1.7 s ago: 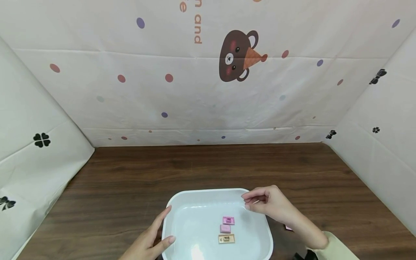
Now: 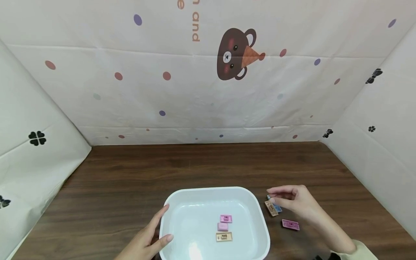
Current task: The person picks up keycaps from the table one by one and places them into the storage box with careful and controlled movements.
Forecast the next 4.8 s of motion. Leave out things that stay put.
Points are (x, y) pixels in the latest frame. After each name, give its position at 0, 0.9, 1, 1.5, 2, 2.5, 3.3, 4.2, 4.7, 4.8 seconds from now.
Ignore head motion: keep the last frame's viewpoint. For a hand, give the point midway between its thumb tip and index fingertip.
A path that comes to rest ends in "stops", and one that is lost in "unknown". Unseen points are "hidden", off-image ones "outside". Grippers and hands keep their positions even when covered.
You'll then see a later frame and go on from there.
right hand: (273, 197) (283, 202) (284, 202) (286, 205) (289, 207) (290, 211) (291, 218) (291, 225) stops

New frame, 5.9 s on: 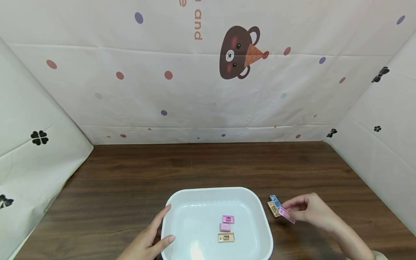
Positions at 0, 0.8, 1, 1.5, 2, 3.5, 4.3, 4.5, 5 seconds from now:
pink rectangular eraser: (287, 215) (279, 207) (278, 205) (273, 201) (267, 199) (246, 208) (239, 216) (236, 217) (233, 221)
right hand: (288, 214) (279, 205) (278, 203) (273, 199) (267, 197) (244, 208) (236, 218) (235, 219) (230, 222)

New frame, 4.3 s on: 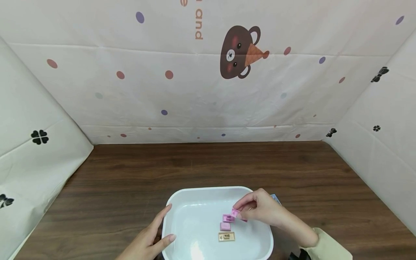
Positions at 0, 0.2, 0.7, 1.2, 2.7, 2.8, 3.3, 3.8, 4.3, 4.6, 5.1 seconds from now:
pink rectangular eraser: (239, 215) (237, 216) (234, 220) (232, 224) stops
right hand: (237, 217) (235, 218) (231, 221) (230, 224) (233, 215) (234, 214) (238, 210) (242, 204) (249, 199) (253, 196) (260, 192)

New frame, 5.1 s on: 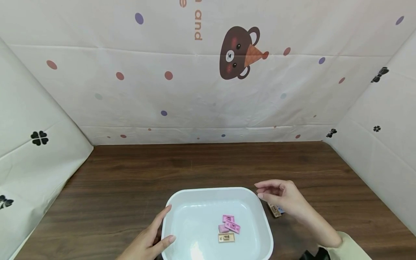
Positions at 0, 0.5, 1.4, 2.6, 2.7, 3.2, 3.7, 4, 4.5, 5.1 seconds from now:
blue rectangular eraser: (281, 210) (281, 210) (281, 210) (281, 210) (281, 210) (276, 202) (276, 201) (275, 202) (275, 201) (275, 199)
right hand: (260, 193) (266, 191) (272, 191) (280, 198) (281, 199) (278, 203) (279, 205) (279, 205) (279, 204) (278, 201)

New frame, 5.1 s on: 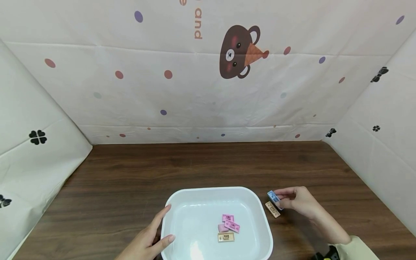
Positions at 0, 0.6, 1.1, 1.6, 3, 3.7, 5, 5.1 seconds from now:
blue rectangular eraser: (275, 199) (272, 197) (268, 196) (264, 197) (246, 207) (241, 211) (232, 222) (231, 223)
right hand: (277, 201) (275, 198) (271, 197) (267, 198) (249, 210) (243, 214) (235, 227) (234, 228)

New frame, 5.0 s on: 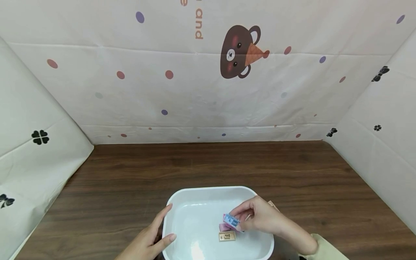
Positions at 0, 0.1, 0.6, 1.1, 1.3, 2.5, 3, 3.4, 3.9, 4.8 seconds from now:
blue rectangular eraser: (233, 222) (232, 222) (230, 230) stops
right hand: (236, 226) (235, 227) (233, 228) (233, 226) (234, 224) (248, 206) (258, 199) (266, 198) (271, 198) (272, 198)

